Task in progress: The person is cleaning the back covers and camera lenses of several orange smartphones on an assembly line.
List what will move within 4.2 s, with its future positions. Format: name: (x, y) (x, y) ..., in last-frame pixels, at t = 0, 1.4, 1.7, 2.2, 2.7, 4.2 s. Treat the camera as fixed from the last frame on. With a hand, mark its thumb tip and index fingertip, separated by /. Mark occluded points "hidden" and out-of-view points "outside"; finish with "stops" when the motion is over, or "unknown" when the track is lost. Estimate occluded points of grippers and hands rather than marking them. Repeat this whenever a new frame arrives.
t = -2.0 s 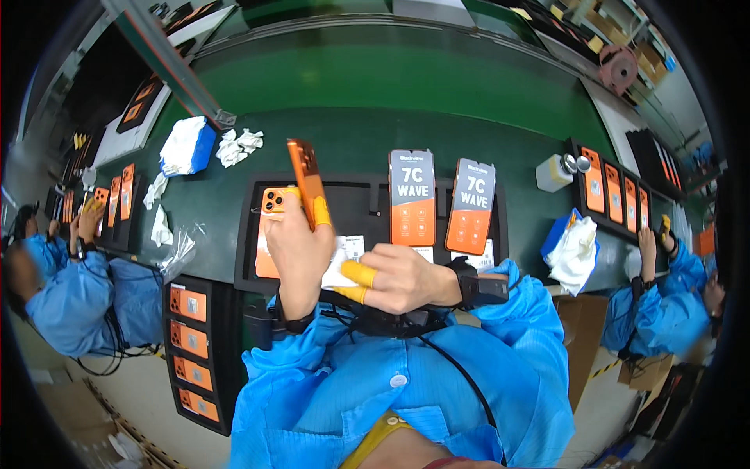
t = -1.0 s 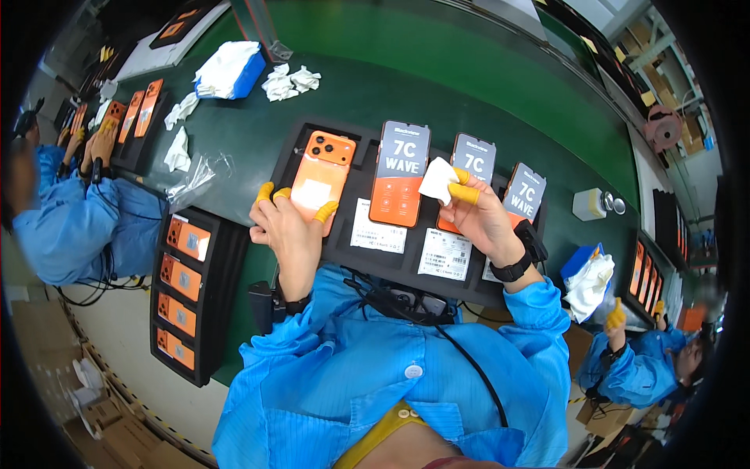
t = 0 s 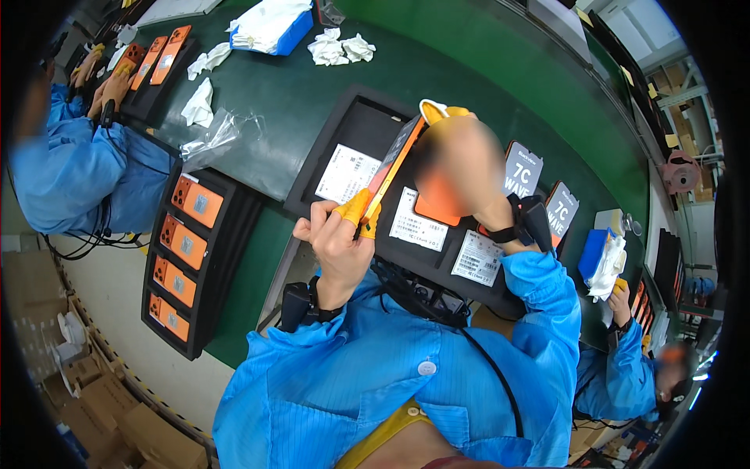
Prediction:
orange smartphone: (390, 168) (400, 146) (395, 169) (394, 183) (418, 206) (425, 152)
white wiping cloth: (431, 109) (420, 109) (446, 139) (451, 157) (460, 181) (420, 222)
left hand: (363, 219)/(361, 198) (379, 170)/(378, 158) (371, 181)/(355, 164) (368, 188)/(359, 172) (388, 199)/(402, 179) (384, 159)/(424, 164)
right hand: (429, 150)/(418, 124) (434, 147)/(420, 109) (452, 184)/(448, 144) (450, 218)/(443, 184) (464, 204)/(457, 165) (434, 253)/(422, 240)

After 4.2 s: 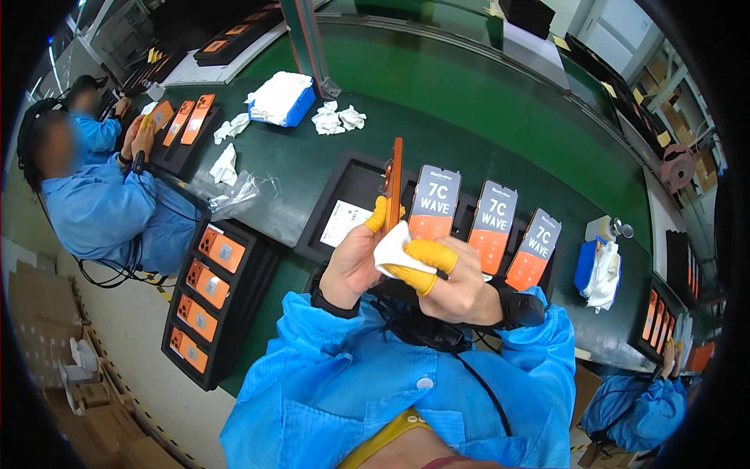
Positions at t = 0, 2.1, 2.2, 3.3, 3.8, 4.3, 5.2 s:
orange smartphone: (393, 193) (404, 203) (404, 203) (409, 209) (414, 218) (416, 209) (331, 196)
white wiping cloth: (395, 250) (398, 235) (398, 235) (394, 242) (545, 204) (626, 251) (565, 280)
left hand: (370, 206)/(402, 207) (374, 212)/(403, 203) (373, 213)/(403, 204) (371, 216)/(400, 211) (357, 219)/(383, 211) (359, 212)/(383, 199) (300, 197)/(304, 181)
right hand: (412, 277)/(393, 261) (415, 278)/(405, 256) (415, 278)/(405, 256) (414, 286)/(401, 265) (541, 228)/(549, 205) (622, 263)/(630, 253) (501, 267)/(496, 244)

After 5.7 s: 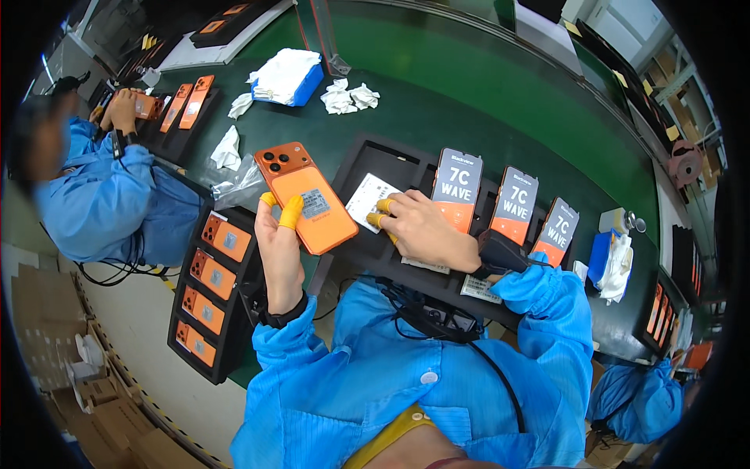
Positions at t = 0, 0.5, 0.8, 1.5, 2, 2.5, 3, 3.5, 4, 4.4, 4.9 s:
orange smartphone: (455, 193) (455, 193) (455, 193) (455, 193) (455, 193) (452, 196) (438, 165) (443, 175) (464, 192) (475, 201) (475, 201)
orange smartphone: (306, 198) (318, 201) (322, 205) (368, 146) (390, 162) (397, 158) stops
orange smartphone: (512, 210) (512, 210) (512, 210) (512, 210) (512, 210) (512, 210) (512, 210) (512, 210) (516, 216) (509, 212) (508, 188)
white barcode label: (371, 200) (367, 193) (375, 198) (388, 169) (398, 175) (408, 181) stops
white barcode label: (424, 263) (424, 263) (424, 263) (424, 263) (424, 263) (442, 260) (457, 202) (464, 200) (507, 210) stops
white barcode label: (482, 287) (482, 287) (482, 287) (482, 287) (482, 287) (482, 287) (482, 287) (482, 287) (482, 287) (490, 277) (493, 245)
left hand: (294, 199)/(290, 186) (311, 201)/(305, 193) (314, 205)/(307, 196) (361, 180)/(357, 180) (385, 183)/(380, 179) (459, 220)/(437, 173) (443, 184)/(402, 150) (443, 193)/(405, 158) (460, 207)/(433, 166) (512, 225)/(498, 193) (506, 177)/(459, 147)
right hand: (390, 232)/(378, 220) (389, 216)/(371, 207) (392, 214)/(382, 207) (391, 204)/(388, 194) (430, 219)/(420, 201) (458, 286)/(458, 277) (436, 240)/(442, 219) (441, 233)/(441, 217) (505, 254)/(507, 237) (487, 310)/(487, 296) (478, 278)/(484, 260)

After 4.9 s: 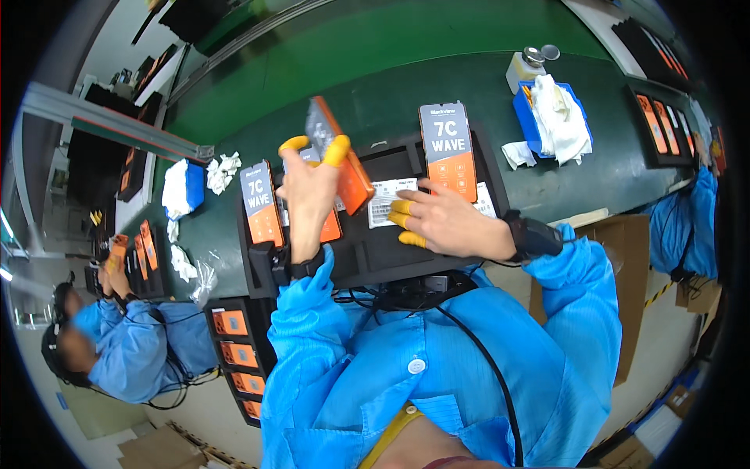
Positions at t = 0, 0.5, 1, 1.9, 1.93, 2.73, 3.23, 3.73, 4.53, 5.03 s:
orange smartphone: (340, 155) (343, 163) (372, 167) (339, 172) stops
orange smartphone: (449, 152) (449, 152) (446, 153) (423, 136) (420, 137) (407, 160) stops
white wiping cloth: (518, 155) (518, 155) (518, 155) (518, 155) (518, 155) (511, 155) (452, 220) (492, 197) (482, 178) (463, 202)
white barcode label: (390, 203) (387, 182) (368, 181) stops
white barcode label: (484, 202) (484, 202) (484, 202) (457, 184) (457, 180) (437, 165) stops
left hand: (346, 140)/(304, 146) (354, 158)/(306, 152) (394, 165)/(339, 137) (441, 130)/(383, 112) (441, 131)/(383, 112) (469, 270)/(466, 246) (427, 227)/(420, 205) (471, 184)/(482, 173) (464, 193)/(453, 168) (447, 190)/(452, 179)
right hand: (401, 239)/(401, 218) (400, 221)/(392, 210) (461, 185)/(447, 168) (487, 208)/(473, 199) (485, 203)/(472, 194) (523, 170)/(521, 164) (464, 213)/(459, 201) (505, 165)/(499, 156) (493, 175)/(484, 155) (479, 177)/(470, 161)

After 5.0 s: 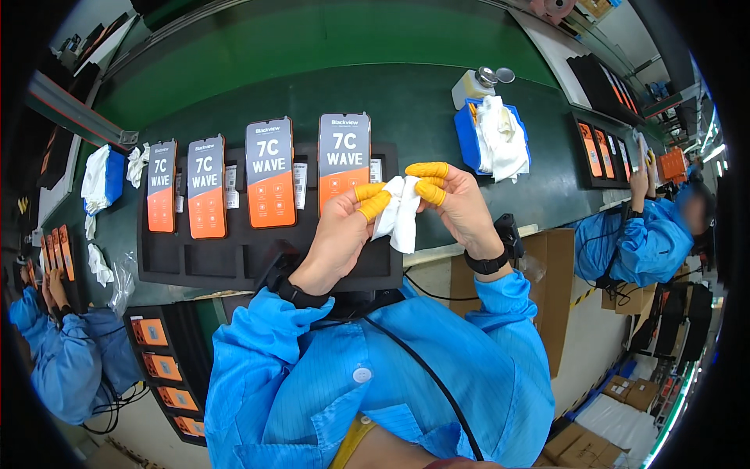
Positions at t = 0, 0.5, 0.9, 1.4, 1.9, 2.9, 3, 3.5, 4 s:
white wiping cloth: (398, 211) (399, 210) (426, 186) (430, 205) (432, 218) (413, 206) (405, 203) (497, 55) (481, 57)
left hand: (382, 198)/(388, 186) (363, 194)/(372, 187) (403, 170)/(408, 160) (408, 183)/(414, 176) (399, 201)/(414, 192) (394, 205)/(398, 195) (384, 200)/(390, 191) (370, 280)/(368, 255) (357, 288)/(359, 265)
right hand: (418, 187)/(409, 170) (433, 186)/(424, 170) (463, 188)/(460, 173) (465, 203)/(464, 192) (457, 241)/(455, 225) (433, 197)/(419, 188) (425, 195)/(412, 188) (504, 75)/(504, 68) (493, 71)/(491, 64)

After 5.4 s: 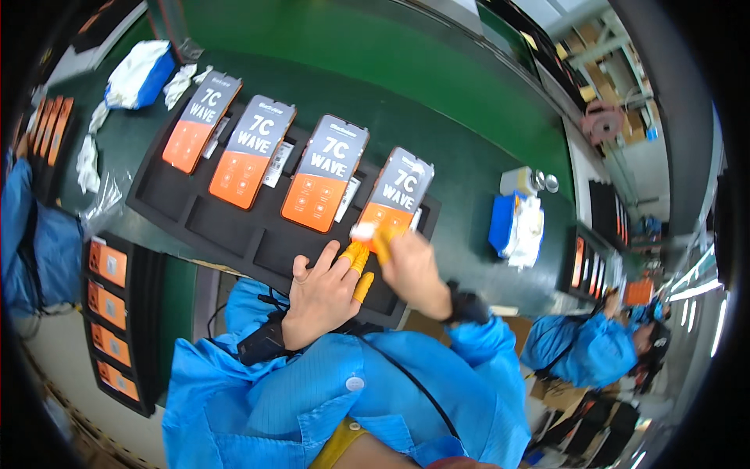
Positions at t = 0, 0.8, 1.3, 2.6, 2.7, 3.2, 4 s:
white wiping cloth: (363, 232) (351, 209) (359, 245) (366, 208) (363, 187) (306, 192) (313, 233)
left hand: (361, 279)/(352, 267) (361, 279)/(345, 270) (363, 278)/(347, 271) (287, 280)/(304, 252) (291, 284)/(307, 259) (300, 291)/(307, 268) (311, 286)/(315, 270)
right hand: (386, 236)/(387, 223) (378, 228)/(376, 214) (380, 246)/(381, 239) (380, 221)/(379, 208) (381, 197)/(381, 184) (333, 198)/(330, 187) (339, 248)/(333, 233)

